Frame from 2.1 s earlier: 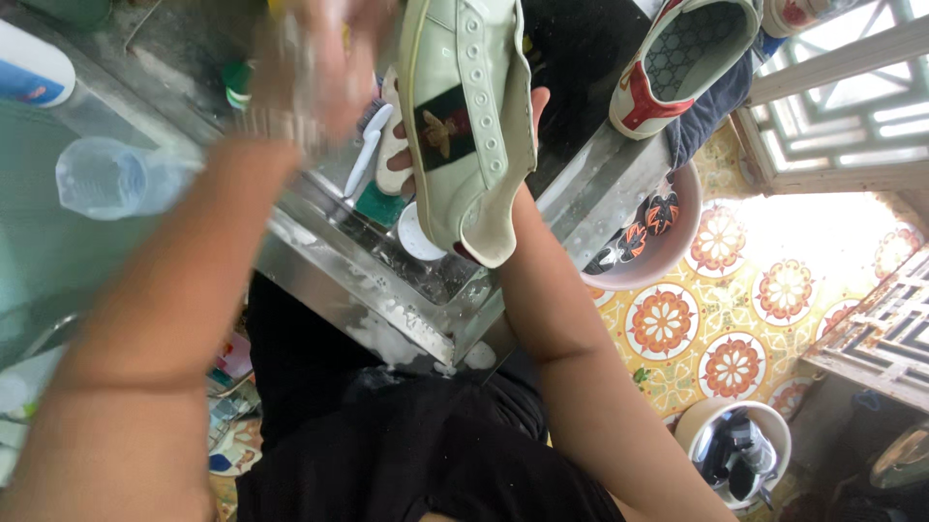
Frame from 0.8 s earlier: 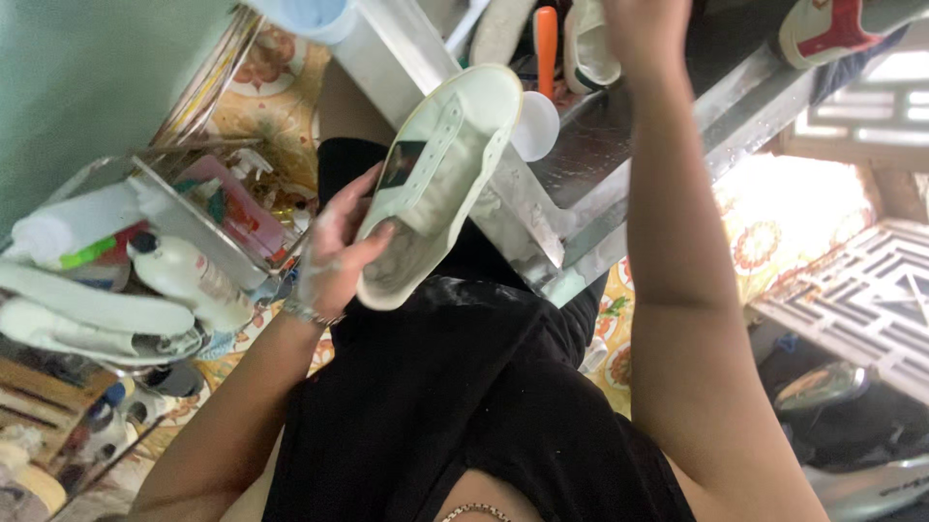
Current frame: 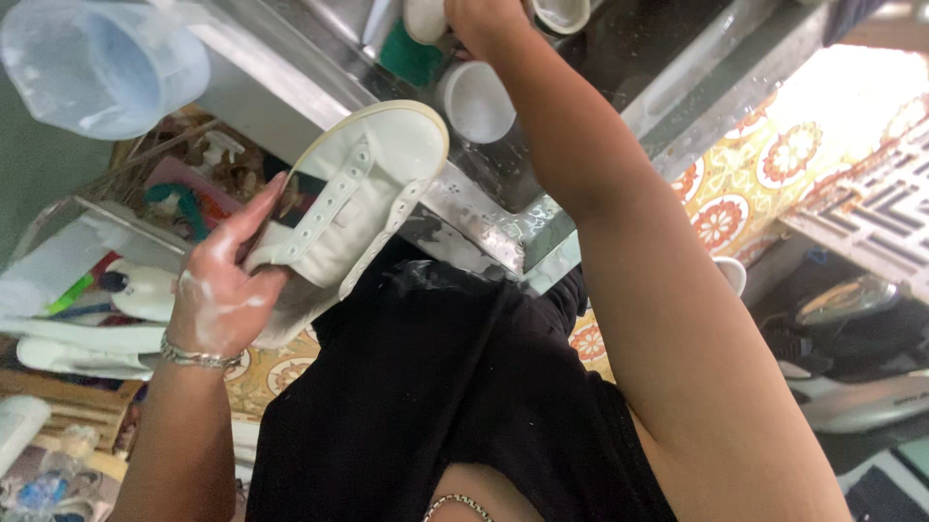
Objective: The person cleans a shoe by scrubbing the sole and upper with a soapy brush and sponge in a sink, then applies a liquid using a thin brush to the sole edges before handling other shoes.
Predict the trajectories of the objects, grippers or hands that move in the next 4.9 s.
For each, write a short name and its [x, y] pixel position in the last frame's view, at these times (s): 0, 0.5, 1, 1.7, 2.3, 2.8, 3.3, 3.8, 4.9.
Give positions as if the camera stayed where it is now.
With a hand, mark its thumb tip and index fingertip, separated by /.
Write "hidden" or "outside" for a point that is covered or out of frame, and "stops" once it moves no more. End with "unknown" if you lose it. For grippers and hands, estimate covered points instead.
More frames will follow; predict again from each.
white bee sneaker with red heel tab: [348, 218] [349, 215] [350, 207] [329, 246] [350, 217] [351, 214] [348, 208] [347, 211] [329, 249]
thin blue paintbrush: hidden hidden [580, 29] [66, 147] [555, 92] [546, 126] [543, 104] [541, 116] [565, 122]
left hand: [281, 266]/[278, 179] [284, 260]/[280, 176] [294, 257]/[245, 166] [307, 250]/[126, 152] [293, 257]/[272, 185] [296, 262]/[266, 191] [305, 264]/[265, 193] [318, 261]/[260, 205] [343, 263]/[152, 247]
right hand: [451, 24]/[454, 26] outside [706, 43]/[714, 19] [78, 90]/[68, 64] [647, 102]/[662, 90] [604, 131]/[617, 133] [600, 105]/[616, 111] [600, 103]/[613, 108] [622, 132]/[636, 128]

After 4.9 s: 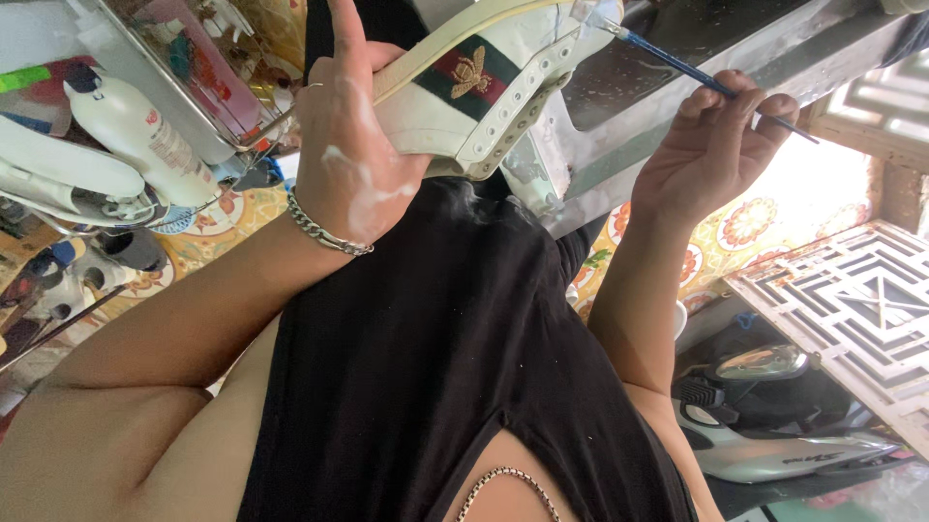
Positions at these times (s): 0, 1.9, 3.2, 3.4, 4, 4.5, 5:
white bee sneaker with red heel tab: [486, 87] [433, 25] [458, 58] [460, 58] [463, 72] [477, 86] [493, 77]
thin blue paintbrush: [700, 77] hidden [627, 97] [614, 95] [732, 90] [655, 132] [604, 153]
left hand: [465, 123]/outside [413, 113]/outside [447, 122]/[377, 10] [441, 119]/[378, 8] [379, 91]/[424, 34] [395, 88]/[440, 84] [430, 60]/[481, 61]

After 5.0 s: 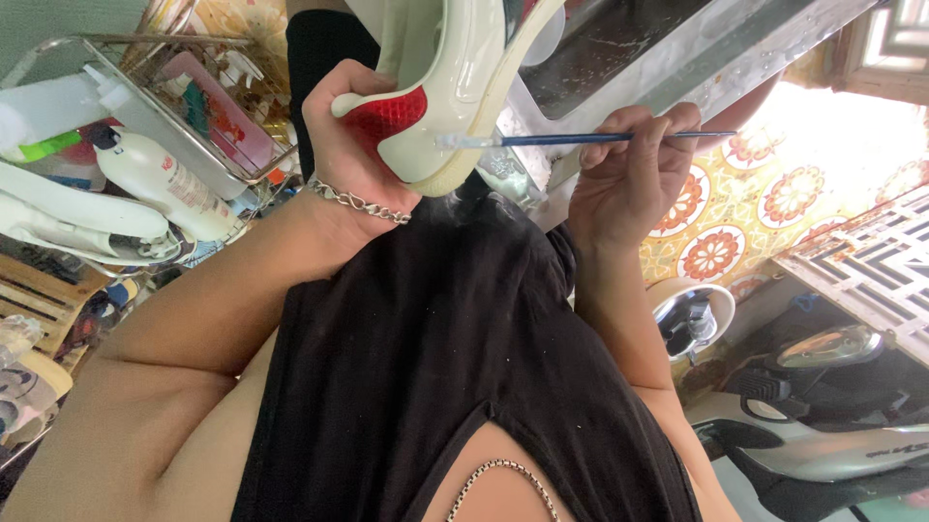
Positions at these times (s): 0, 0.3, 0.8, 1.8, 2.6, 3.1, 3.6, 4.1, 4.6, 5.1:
white bee sneaker with red heel tab: [443, 84] [460, 90] [492, 96] [504, 67] outside hidden hidden hidden hidden hidden
thin blue paintbrush: [584, 139] [597, 116] [753, 100] hidden hidden outside stops
left hand: [378, 78]/[428, 71] [374, 93]/[431, 81] [363, 140]/[430, 74] [394, 162]/[414, 47] [474, 26]/outside [485, 3]/outside outside outside outside outside
right hand: [663, 125]/[668, 114] [685, 120]/[687, 113] [810, 148]/[813, 151] [639, 77]/[709, 32] [783, 28]/outside unknown

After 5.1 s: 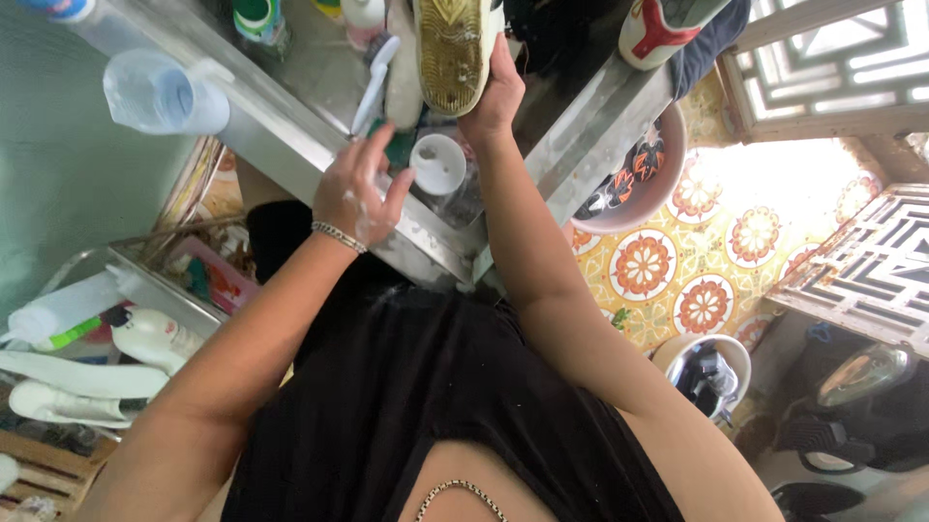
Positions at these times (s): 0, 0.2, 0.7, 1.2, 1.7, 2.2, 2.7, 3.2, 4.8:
white striped sneaker with green heel tab: [456, 51] [411, 81] [344, 103] [362, 90] [460, 83] [441, 85] [359, 113] [358, 122] [326, 34]
white shoe insole: hidden hidden hidden hidden hidden hidden [469, 116] [464, 87] hidden
left hand: [413, 171]/[387, 125] [436, 150]/[360, 86] [378, 173]/[313, 121] [360, 151]/[352, 103] [427, 179]/[403, 113] [418, 174]/[380, 110] [358, 131]/[325, 85] [361, 169]/[292, 106] [323, 129]/[224, 63]
right hand: [497, 39]/[476, 12] [458, 72]/[436, 47] [426, 97]/[433, 85] [413, 127]/[419, 129] [448, 145]/[447, 123] [449, 138]/[455, 111] [500, 139]/[490, 83] [467, 103]/[468, 92] unknown

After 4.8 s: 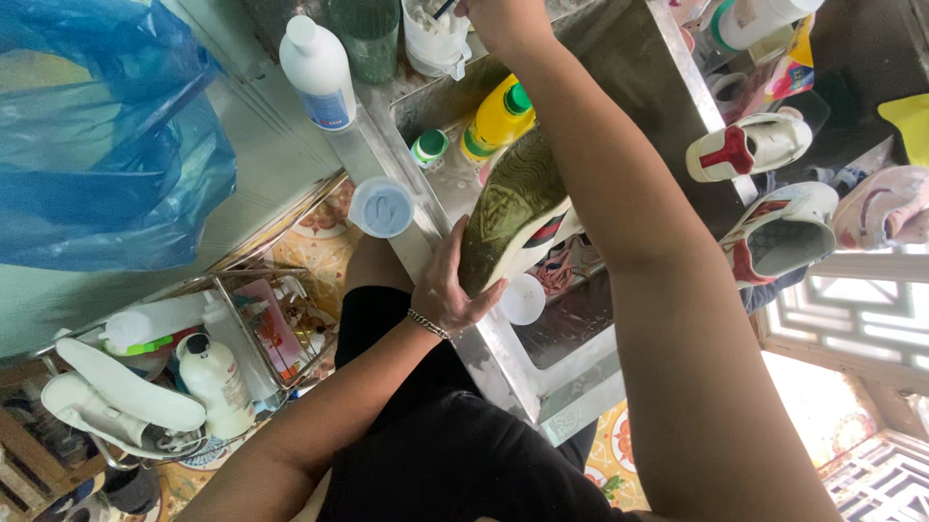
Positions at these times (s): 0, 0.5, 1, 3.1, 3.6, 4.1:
white striped sneaker with green heel tab: [520, 210] [517, 210] [494, 221] [538, 222] stops
white shoe insole: hidden hidden [586, 218] [487, 235] [504, 235] [498, 238]
left hand: [502, 278]/[459, 215] [497, 277]/[457, 215] [505, 285]/[462, 224] [490, 294]/[480, 264] [498, 294]/[480, 260] [474, 299]/[464, 245]

